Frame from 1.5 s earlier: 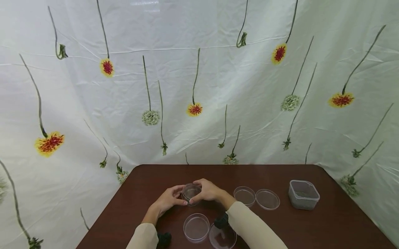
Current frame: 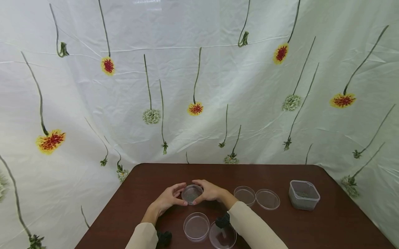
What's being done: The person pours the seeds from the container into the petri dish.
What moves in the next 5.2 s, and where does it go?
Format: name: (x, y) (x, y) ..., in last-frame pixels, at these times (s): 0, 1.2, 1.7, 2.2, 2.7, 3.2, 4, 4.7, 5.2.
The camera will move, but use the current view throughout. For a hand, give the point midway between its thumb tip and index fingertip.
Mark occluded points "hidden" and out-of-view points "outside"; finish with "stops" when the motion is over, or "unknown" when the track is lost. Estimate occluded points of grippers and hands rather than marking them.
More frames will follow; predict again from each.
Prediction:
left hand: (179, 192) (175, 184) (176, 191) (182, 212) (183, 222) (183, 224) stops
right hand: (185, 191) (199, 177) (218, 169) (241, 165) (264, 165) (286, 165) (306, 187) (301, 193) (301, 193)

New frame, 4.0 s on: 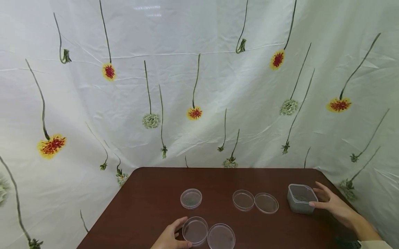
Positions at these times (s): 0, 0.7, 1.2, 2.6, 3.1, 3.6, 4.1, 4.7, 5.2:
clear square plastic seed container: (302, 199) (302, 198) (302, 198) (290, 185) (277, 182) (260, 184) (245, 187) (229, 194) (216, 201)
right hand: (305, 190) (299, 196) (299, 196) (283, 181) (270, 179) (254, 180) (239, 184) (223, 190) (210, 198)

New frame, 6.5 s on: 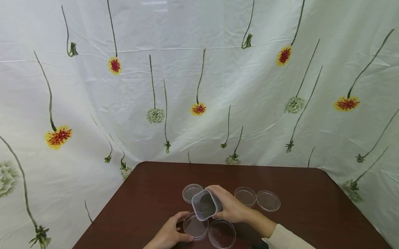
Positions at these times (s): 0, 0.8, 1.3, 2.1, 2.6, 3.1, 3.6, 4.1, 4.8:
clear square plastic seed container: (206, 205) (204, 207) (203, 209) (201, 211) stops

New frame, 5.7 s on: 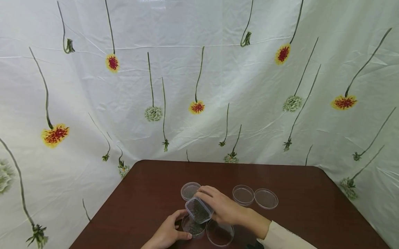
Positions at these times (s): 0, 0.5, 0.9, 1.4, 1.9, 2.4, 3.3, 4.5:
clear square plastic seed container: (199, 210) (202, 205) (203, 204) (207, 199) (208, 196) (208, 196) (222, 188) (269, 184)
right hand: (194, 204) (196, 202) (197, 201) (200, 198) (202, 196) (203, 193) (217, 184) (264, 181)

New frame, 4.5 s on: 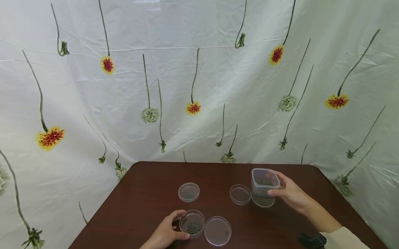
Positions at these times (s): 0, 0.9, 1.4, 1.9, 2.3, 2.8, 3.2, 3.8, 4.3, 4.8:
clear square plastic seed container: (265, 183) (300, 186) (304, 193) stops
right hand: (260, 181) (295, 182) (299, 188) (300, 191) (300, 190) (302, 183) (299, 177) (279, 170) (266, 172) (258, 174)

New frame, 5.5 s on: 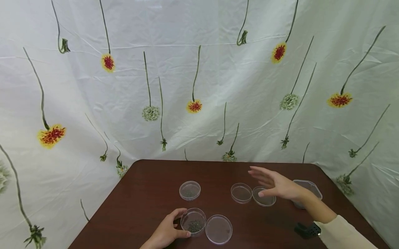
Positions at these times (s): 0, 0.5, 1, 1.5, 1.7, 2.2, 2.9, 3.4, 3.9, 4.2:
large clear petri dish lid: (219, 229) (219, 229) (219, 229) (219, 229) (219, 229) (219, 229) (219, 225) (218, 223) (218, 222) (217, 220)
right hand: (247, 179) (237, 185) (230, 193) (224, 202) (222, 208) (220, 222) (210, 224) (209, 221) (208, 218) (206, 215)

